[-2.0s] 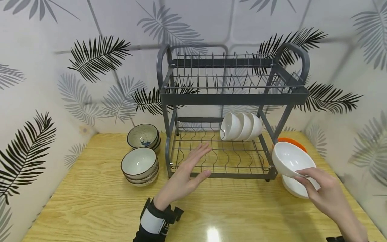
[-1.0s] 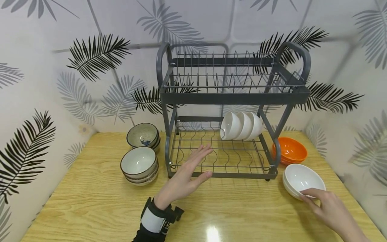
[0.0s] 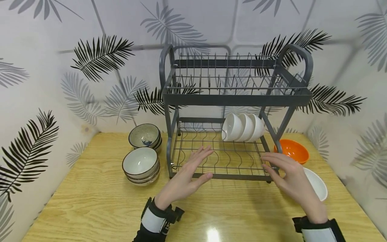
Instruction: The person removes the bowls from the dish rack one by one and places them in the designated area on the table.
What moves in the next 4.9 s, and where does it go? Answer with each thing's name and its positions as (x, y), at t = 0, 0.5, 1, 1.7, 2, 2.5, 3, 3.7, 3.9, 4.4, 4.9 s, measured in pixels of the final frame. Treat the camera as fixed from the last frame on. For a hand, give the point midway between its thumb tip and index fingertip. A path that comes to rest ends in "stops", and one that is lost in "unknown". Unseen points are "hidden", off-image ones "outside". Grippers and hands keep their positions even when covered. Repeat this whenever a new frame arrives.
white ceramic bowl: (232, 128) (232, 128) (232, 128) (232, 128) (235, 127) (235, 126) (236, 126) (231, 127) (229, 127) (227, 131) (229, 140)
left hand: (212, 159) (215, 159) (221, 148) (230, 132) (234, 129) (235, 132) (232, 134) (226, 127) (224, 127) (220, 132) (222, 141)
right hand: (258, 160) (243, 152) (243, 152) (246, 152) stops

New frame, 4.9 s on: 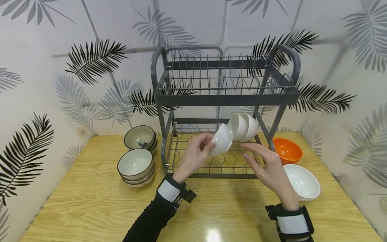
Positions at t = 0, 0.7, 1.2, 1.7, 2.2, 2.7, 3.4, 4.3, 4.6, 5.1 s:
white ceramic bowl: (221, 139) (213, 152) (206, 155) (210, 156) (214, 154) (229, 155) (265, 157) (294, 172) (294, 177) (286, 177)
left hand: (216, 141) (209, 156) (205, 162) (209, 167) (211, 165) (210, 159) stops
right hand: (240, 150) (230, 153) (218, 160) (214, 169) (218, 169) (234, 171) (267, 175) (290, 185) (288, 189) (283, 182)

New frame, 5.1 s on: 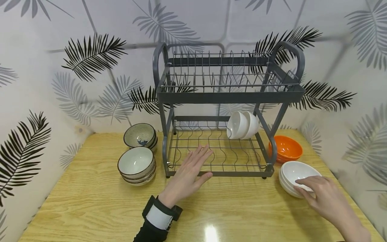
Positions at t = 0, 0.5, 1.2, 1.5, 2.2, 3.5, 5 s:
white ceramic bowl: (237, 126) (237, 126) (237, 126) (237, 126) (232, 126) (224, 127) (214, 165)
right hand: (285, 180) (273, 166) (250, 146) (243, 132) (232, 119) (227, 115) (211, 151)

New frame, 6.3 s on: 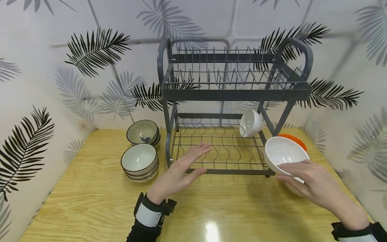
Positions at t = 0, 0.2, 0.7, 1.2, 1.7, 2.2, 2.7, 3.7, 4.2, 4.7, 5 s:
white ceramic bowl: (286, 155) (303, 158) (308, 167) (307, 172) stops
right hand: (272, 170) (283, 169) (288, 176) (289, 181) (287, 177) (280, 152) (253, 130) (241, 121) (245, 118) (241, 116) (242, 113)

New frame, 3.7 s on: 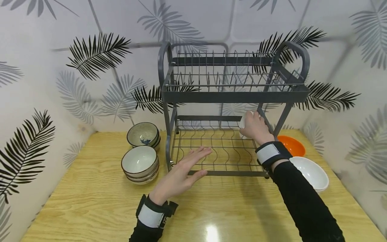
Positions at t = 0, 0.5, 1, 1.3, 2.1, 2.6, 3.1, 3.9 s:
white ceramic bowl: (246, 125) (244, 125) (244, 122) (245, 121) (231, 122) (221, 139) (219, 158) (217, 164)
left hand: (209, 158) (209, 158) (208, 157) (209, 158) (209, 156) (212, 159) (209, 173) (211, 177)
right hand: (241, 123) (244, 120) (240, 118) (241, 115) (233, 110) (222, 125) (218, 142) (222, 179)

